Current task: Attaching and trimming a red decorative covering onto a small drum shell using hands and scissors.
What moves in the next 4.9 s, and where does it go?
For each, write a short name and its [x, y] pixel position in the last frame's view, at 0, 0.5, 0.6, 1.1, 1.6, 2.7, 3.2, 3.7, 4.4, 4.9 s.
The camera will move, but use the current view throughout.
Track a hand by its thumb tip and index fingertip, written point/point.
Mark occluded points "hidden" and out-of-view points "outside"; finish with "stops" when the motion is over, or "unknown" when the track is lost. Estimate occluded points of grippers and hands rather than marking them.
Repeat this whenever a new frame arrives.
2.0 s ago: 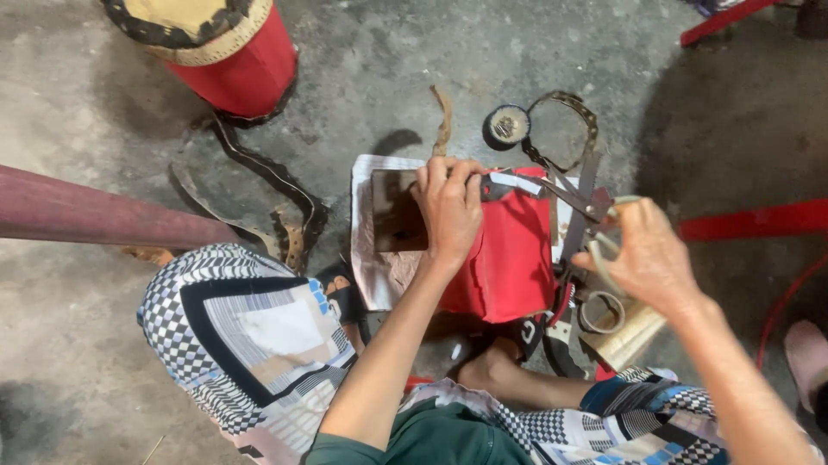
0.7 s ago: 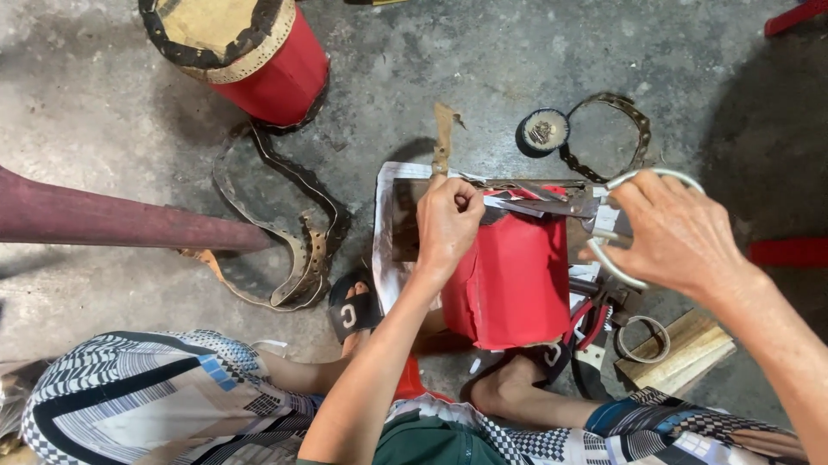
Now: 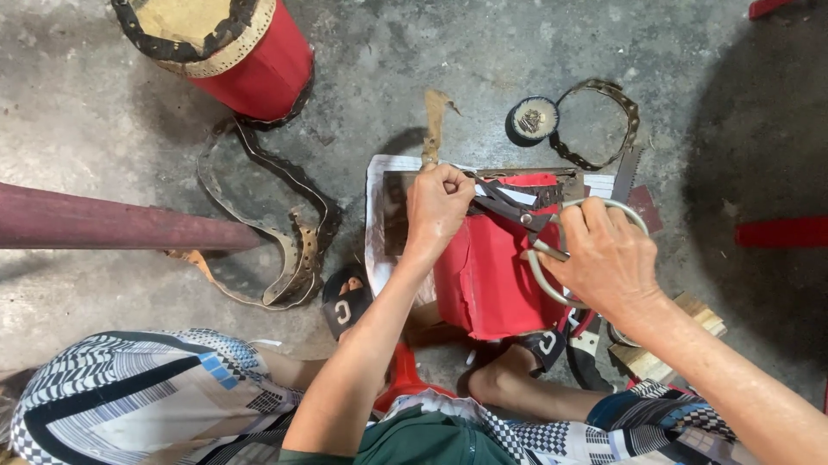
large metal scissors: [538, 225] [531, 223] [531, 225] [572, 214] [635, 192] [646, 307] [694, 324] [648, 256] [661, 276] [661, 248]
red-covered open drum shell: [498, 269] [501, 266] [501, 268] [502, 255] [502, 254] [498, 245] stops
dark perforated leather rim strip: [498, 201] [495, 199] [496, 201] [479, 199] [476, 199] [461, 203] stops
white tape strip: [511, 195] [506, 193] [506, 194] [537, 146] [628, 117] hidden [725, 239] [711, 176] [709, 220] hidden
left hand: [471, 187]/[468, 194] [469, 183]/[460, 194] [467, 182]/[459, 192] [456, 182]/[460, 173] [476, 212]/[468, 186] [594, 185]/[592, 204] [567, 226]/[568, 222] [578, 230]/[569, 224] [561, 228]/[571, 227] [553, 231]/[566, 229]
right hand: [533, 252]/[576, 229] [536, 247]/[568, 235] [538, 250]/[568, 236] [566, 218]/[565, 247] [640, 178]/[612, 224] [619, 323]/[626, 307] [697, 336]/[650, 329] [591, 256]/[616, 260] [654, 273]/[666, 275] [643, 259]/[659, 265]

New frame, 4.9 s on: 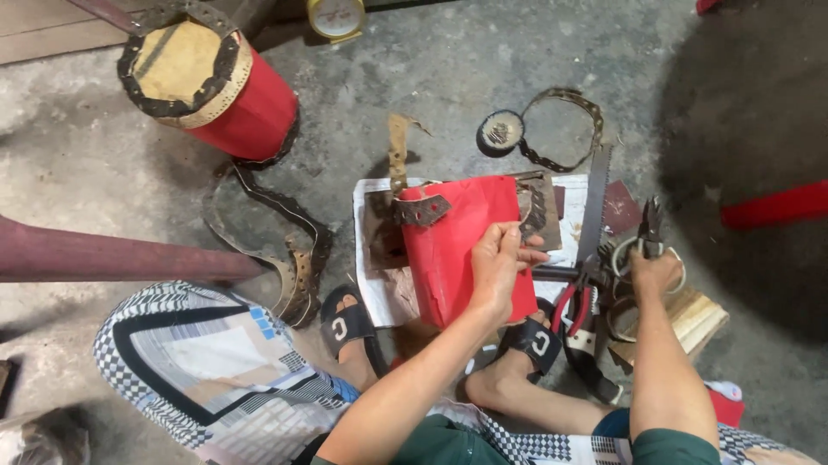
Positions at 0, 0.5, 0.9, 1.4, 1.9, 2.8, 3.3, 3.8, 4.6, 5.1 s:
dark perforated leather rim strip: [422, 209] [424, 209] [429, 211] [434, 197] [441, 198] [452, 193] [465, 190] [463, 192] [468, 189] [461, 182]
left hand: [510, 228]/[523, 226] [511, 224]/[522, 220] [424, 235]/[405, 198] [431, 218]/[423, 184] [437, 218]/[435, 183] [453, 212]/[446, 178] [458, 212]/[454, 178] [465, 210]/[459, 177] [469, 207]/[463, 174] [463, 198]/[457, 168]
right hand: [632, 255]/[649, 259] [542, 221]/[546, 169] [533, 190]/[525, 179] [535, 175]/[527, 169] [512, 186]/[510, 173] [504, 189]/[504, 172] [491, 201]/[490, 170] [474, 177]/[486, 177] [494, 165]/[478, 168] [478, 173]/[470, 155]

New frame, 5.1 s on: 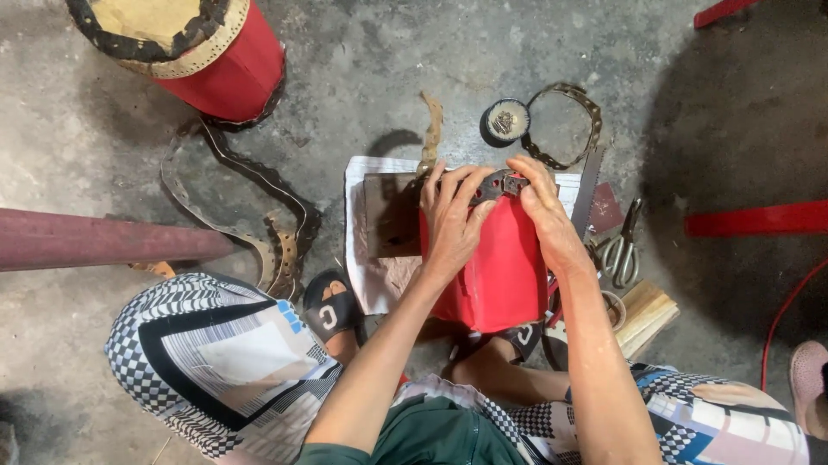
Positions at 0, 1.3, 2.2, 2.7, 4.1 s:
left hand: [493, 201]/[491, 170] [496, 205]/[498, 174] [491, 189]/[496, 175] [486, 181]/[496, 173] [485, 193]/[497, 173]
right hand: [524, 182]/[508, 158] [517, 189]/[514, 172] [505, 186]/[503, 180] [504, 187]/[501, 182] [509, 190]/[506, 187]

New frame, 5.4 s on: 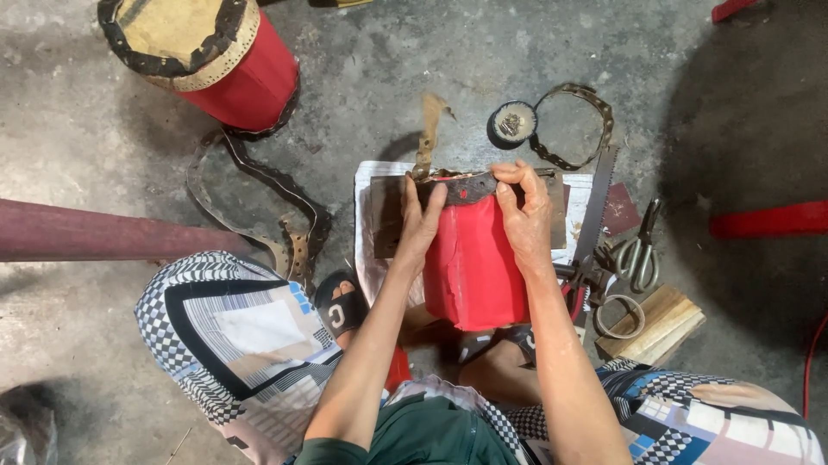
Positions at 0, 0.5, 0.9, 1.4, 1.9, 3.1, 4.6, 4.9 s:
dark perforated leather rim strip: [463, 190] [480, 182] [483, 186] [485, 189] [489, 191] [489, 183] [482, 179] [482, 182]
left hand: [439, 183]/[406, 174] [479, 190]/[482, 173] [480, 191]/[482, 175] [482, 192]/[479, 179] [485, 194]/[486, 180] [486, 191]/[484, 177] [486, 190]/[486, 161] [488, 191]/[491, 170]

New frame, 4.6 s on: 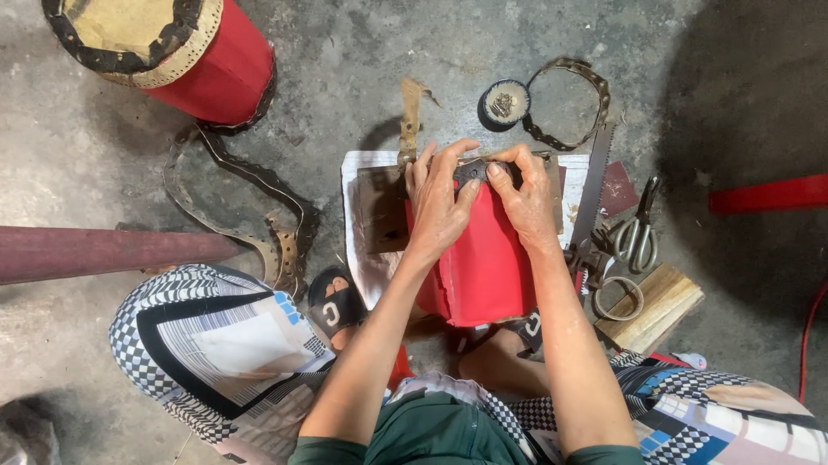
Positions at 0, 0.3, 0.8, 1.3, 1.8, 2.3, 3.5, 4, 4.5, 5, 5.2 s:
dark perforated leather rim strip: [474, 172] [474, 175] [475, 174] [475, 171] [473, 165] [480, 168] [491, 178] [487, 174] [490, 168] [484, 175] [481, 175]
right hand: [485, 164]/[491, 160] [484, 166]/[490, 162] [483, 166]/[488, 162] [496, 164]/[494, 161] [500, 164]/[494, 159] [501, 180]/[501, 165] [490, 188]/[498, 169] [492, 186]/[500, 166] [510, 172]/[510, 158] [492, 181]/[495, 168] [490, 183]/[494, 170]

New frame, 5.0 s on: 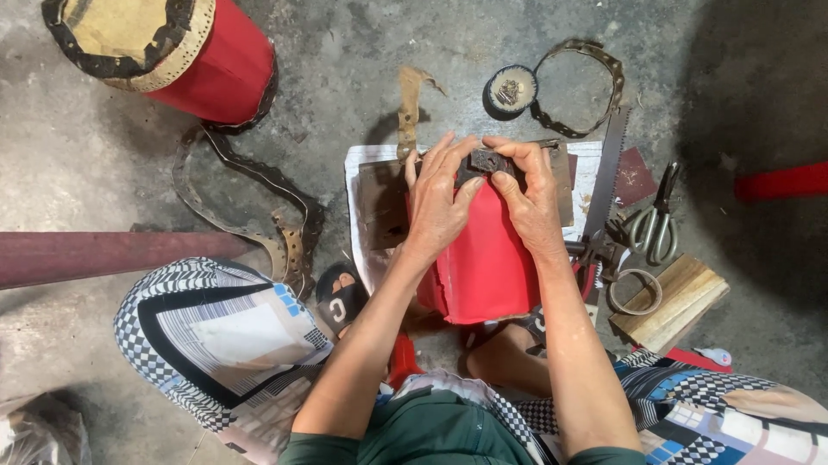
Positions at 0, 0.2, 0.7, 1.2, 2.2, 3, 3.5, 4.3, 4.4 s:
red-covered open drum shell: [483, 243] [480, 243] [481, 242] [480, 245] [500, 239] [490, 202] [483, 223] [484, 233] [483, 236]
dark perforated leather rim strip: [484, 163] [481, 163] [482, 163] [484, 165] [508, 166] [508, 150] [506, 161] stops
left hand: [482, 181]/[476, 144] [483, 182]/[476, 143] [483, 167]/[477, 152] [474, 160]/[472, 155] [476, 161]/[474, 158] [479, 147]/[479, 150] [477, 159]/[477, 154] stops
right hand: [491, 169]/[494, 154] [489, 171]/[494, 157] [484, 171]/[491, 156] [481, 174]/[488, 158] [645, 192]/[647, 191] [523, 104]/[522, 99] [516, 109]/[524, 103] [599, 115]/[597, 118] [570, 131]/[570, 137]

